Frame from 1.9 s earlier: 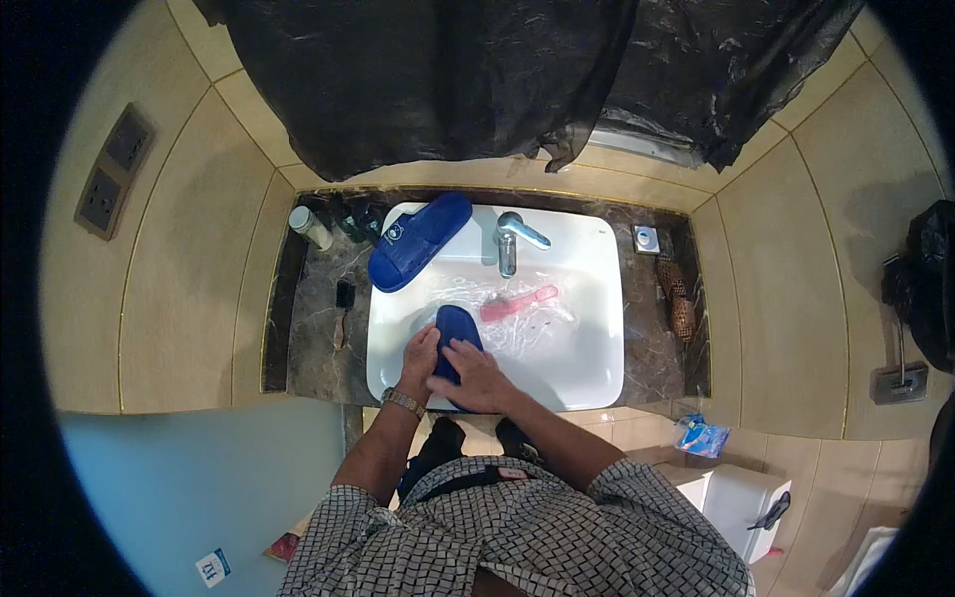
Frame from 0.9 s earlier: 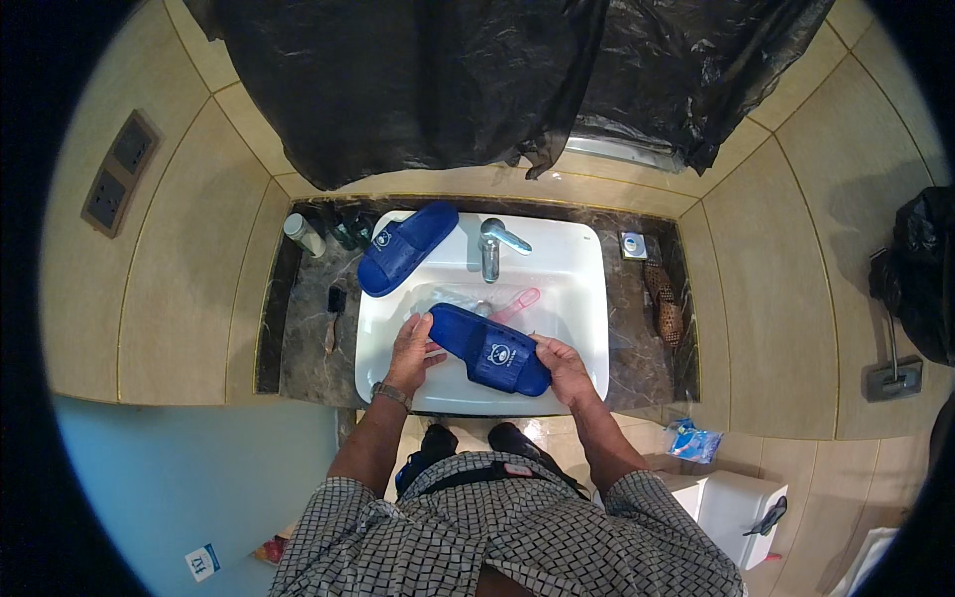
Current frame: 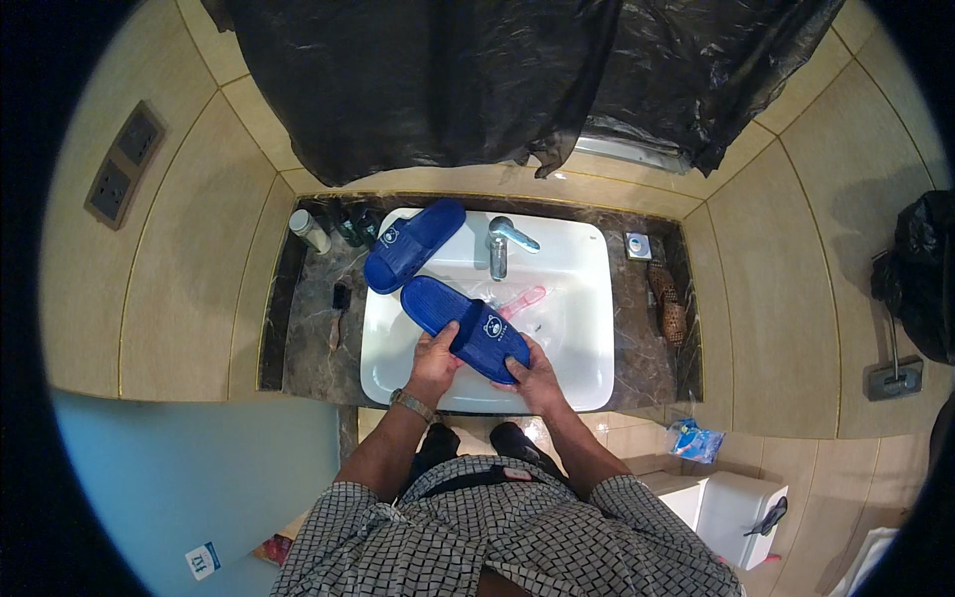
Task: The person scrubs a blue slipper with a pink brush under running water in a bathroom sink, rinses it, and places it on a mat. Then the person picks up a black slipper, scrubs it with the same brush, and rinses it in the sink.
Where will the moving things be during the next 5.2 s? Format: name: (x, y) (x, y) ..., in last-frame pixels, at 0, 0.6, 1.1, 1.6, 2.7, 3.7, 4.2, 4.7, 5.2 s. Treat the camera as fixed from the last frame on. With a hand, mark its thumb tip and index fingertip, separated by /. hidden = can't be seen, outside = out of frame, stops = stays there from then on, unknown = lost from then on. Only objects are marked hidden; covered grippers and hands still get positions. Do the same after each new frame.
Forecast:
blue slipper with bear logo: (466, 328) (473, 332) (488, 338) (504, 334) (523, 328) (492, 314) (472, 358) (439, 363) (459, 358)
pink scrub brush: (518, 304) (518, 304) (518, 304) (518, 304) (518, 304) (518, 304) (518, 304) (487, 311) (482, 325)
left hand: (454, 323)/(455, 313) (451, 324)/(451, 324) (444, 329)/(436, 313) (472, 344)/(458, 305) (484, 334)/(509, 312) (441, 344)/(454, 289) (439, 399)/(445, 333) (429, 406)/(410, 345) (457, 394)/(442, 343)
right hand: (513, 353)/(513, 338) (528, 330)/(527, 326) (552, 327)/(546, 325) (564, 330)/(552, 334) (563, 317)/(538, 316) (574, 298)/(552, 298) (522, 321)/(514, 335) (510, 326)/(506, 300) (509, 338)/(509, 328)

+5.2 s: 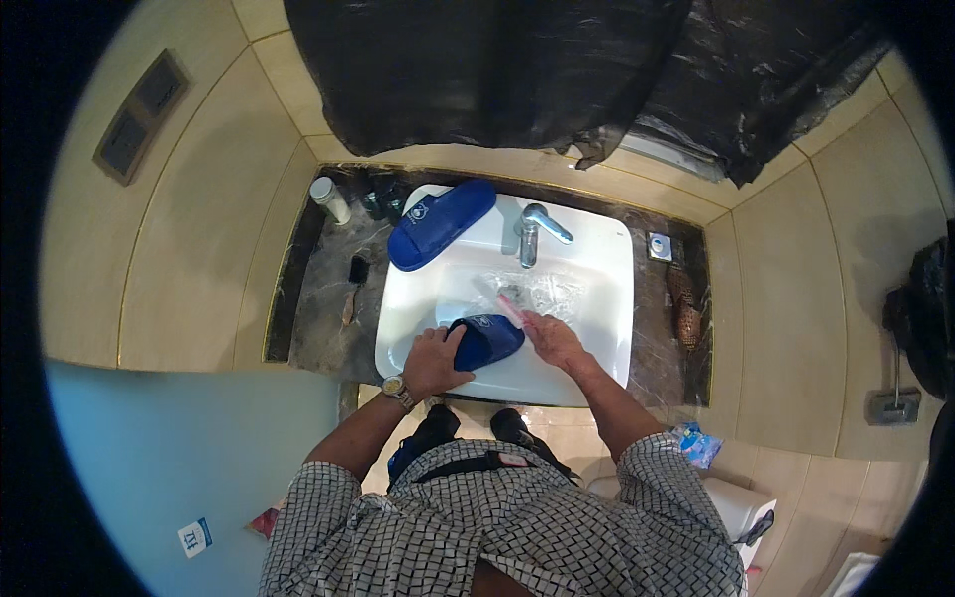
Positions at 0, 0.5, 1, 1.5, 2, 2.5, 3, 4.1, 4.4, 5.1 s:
pink scrub brush: (516, 313) (512, 331) (500, 322) (497, 322) (498, 327) (514, 319) (527, 322) (524, 318) (493, 306) (508, 299)
left hand: (470, 379)/(459, 326) (504, 355)/(472, 315) (502, 356)/(476, 314) (503, 359)/(480, 316) (502, 358)/(478, 317) (502, 356)/(478, 316) (484, 326)/(462, 306) (488, 334)/(465, 300) stops
right hand: (526, 327)/(526, 316) (526, 348)/(517, 333) (515, 339)/(506, 322) (513, 337)/(509, 330) (519, 343)/(502, 318) (520, 336)/(506, 310) (518, 343)/(518, 338) (534, 347)/(532, 329) (505, 336)/(503, 321) (547, 333)/(535, 310)

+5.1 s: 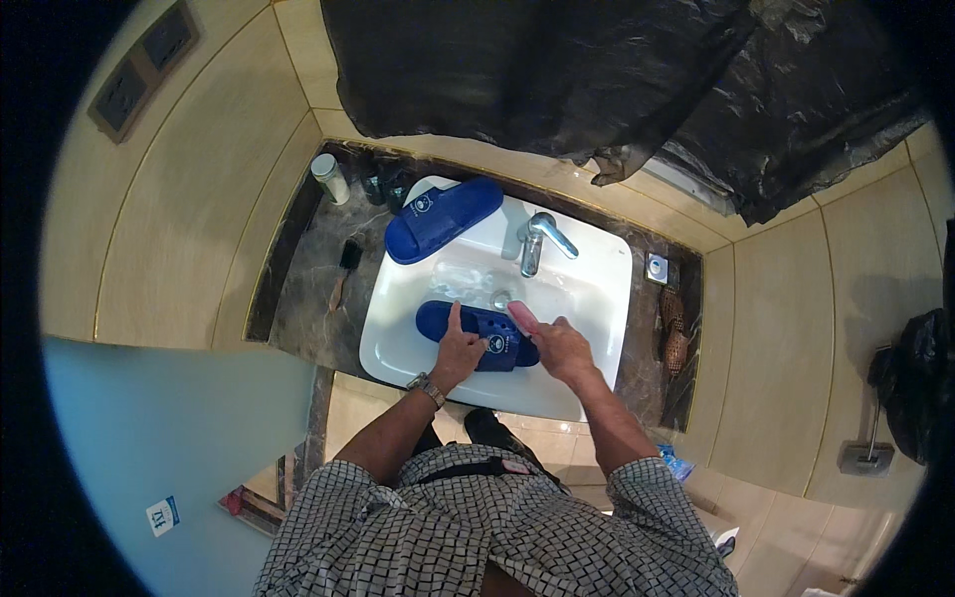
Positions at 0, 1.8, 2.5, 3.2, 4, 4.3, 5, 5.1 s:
blue slipper with bear logo: (479, 334) (483, 349) (490, 343) (484, 326) (478, 327) (479, 329) (449, 329) (449, 334)
pink scrub brush: (527, 321) (521, 309) (519, 332) (524, 312) (493, 329) (536, 320) (525, 323) (525, 323)
left hand: (481, 341)/(457, 304) (502, 352)/(504, 316) (494, 320)/(488, 309) (486, 337)/(477, 297) (466, 343)/(464, 298) (463, 345)/(464, 302) (428, 328)/(419, 303) (432, 331)/(423, 308)
right hand: (541, 345)/(532, 320) (526, 328)/(525, 320) (520, 358)/(522, 338) (524, 335)/(527, 322) (505, 352)/(504, 328) (532, 337)/(532, 326) (504, 302)/(493, 298) (502, 296)/(491, 291)

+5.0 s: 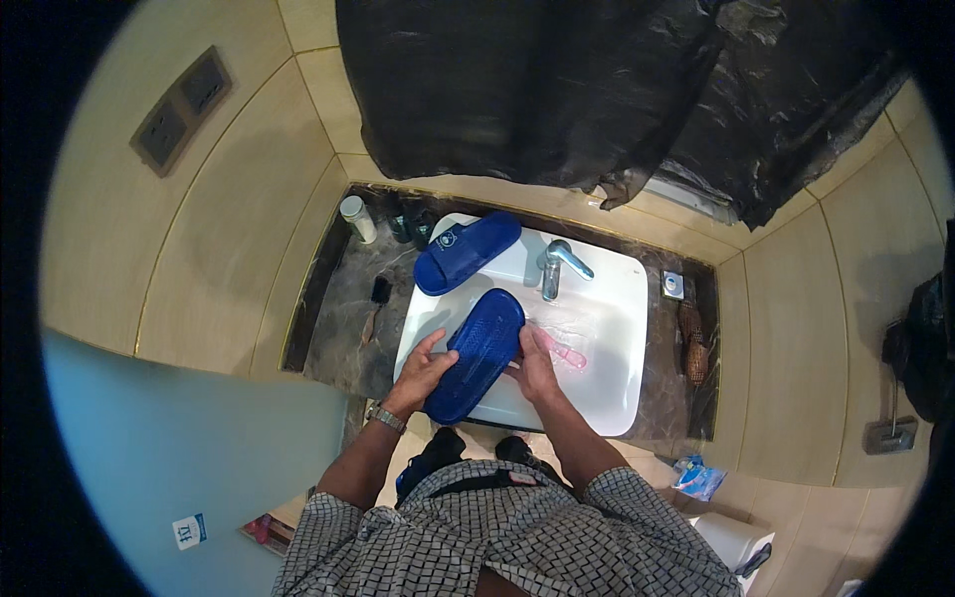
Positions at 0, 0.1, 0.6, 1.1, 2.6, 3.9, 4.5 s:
blue slipper with bear logo: (476, 355) (476, 360) (479, 356) (506, 377) (363, 580) outside (215, 569)
left hand: (457, 354)/(446, 333) (460, 357)/(450, 337) (490, 390)/(446, 346) (507, 408)/(477, 372) outside/(368, 589) outside (224, 580)/(207, 580)
right hand: (526, 325)/(516, 323) (524, 320)/(513, 317) (515, 315)/(507, 322) (516, 319)/(512, 304) (321, 533)/(329, 538) (238, 591)/(235, 578) (207, 559)/(203, 549)

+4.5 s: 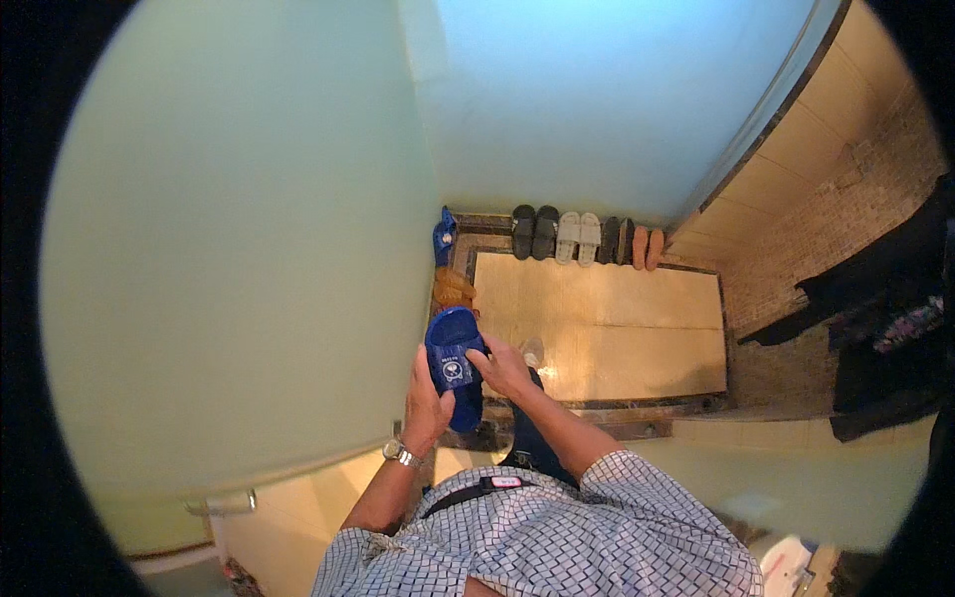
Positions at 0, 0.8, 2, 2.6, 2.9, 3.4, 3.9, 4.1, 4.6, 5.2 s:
blue slipper with bear logo: (455, 366) (528, 228) (479, 235) (476, 235) (476, 235) (476, 235) (476, 235) (476, 235) (476, 235) hidden
black slipper: (522, 231) (522, 231) (522, 231) (522, 231) (518, 236) (528, 206) (574, 187) (580, 225) (568, 300) (579, 473)
left hand: (447, 390)/(420, 347) (516, 234)/(511, 241) (486, 247)/(474, 237) (496, 248)/(486, 240) (505, 242)/(500, 231) (525, 219)/(523, 204) (569, 196)/(574, 183) (572, 218)/(573, 207) (580, 284)/(581, 282) (576, 466)/(599, 464)
right hand: (471, 352)/(476, 333) (545, 219)/(552, 212) (485, 232)/(489, 227) (514, 240)/(510, 251) (527, 242)/(522, 248) (529, 225)/(527, 222) (577, 201)/(571, 211) (576, 232)/(574, 240) (567, 315)/(558, 321) (577, 467)/(570, 470)

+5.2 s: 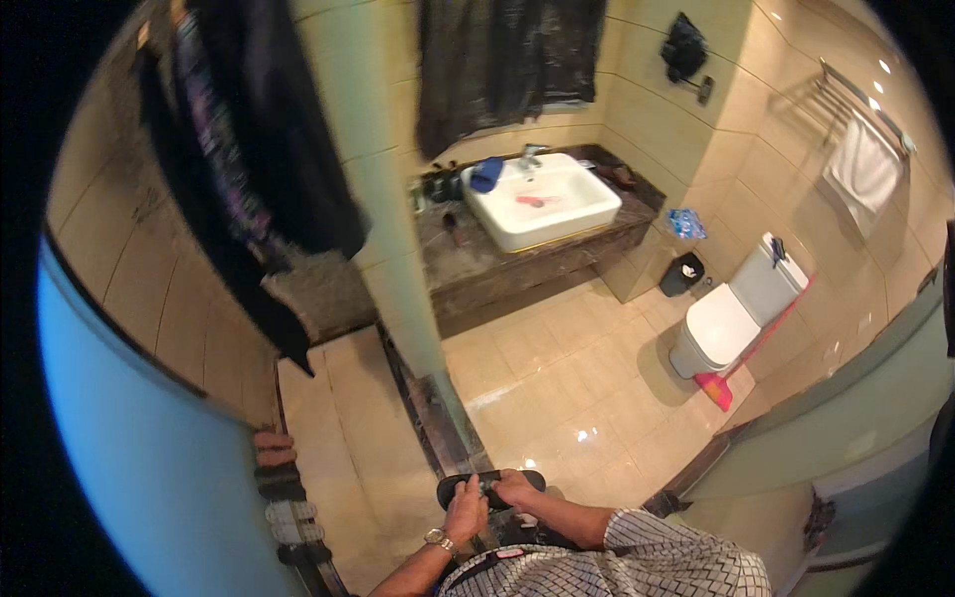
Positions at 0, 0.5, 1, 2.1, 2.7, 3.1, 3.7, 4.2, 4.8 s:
black slipper: (491, 488) (634, 343) (602, 277) (578, 171) (542, 201) (541, 207) (547, 201) (546, 200) (546, 191)
left hand: (485, 498)/(474, 476) (619, 367)/(614, 339) (578, 269)/(574, 270) (558, 180)/(551, 180) (536, 219)/(523, 214) (530, 225)/(517, 219) (527, 219)/(521, 219) (543, 226)/(534, 217) (558, 210)/(536, 211)
right hand: (489, 483)/(496, 484) (614, 351)/(614, 357) (590, 289)/(592, 291) (568, 192)/(565, 184) (539, 219)/(537, 209) (536, 218)/(533, 212) (544, 216)/(535, 206) (546, 222)/(537, 213) (555, 199)/(546, 192)

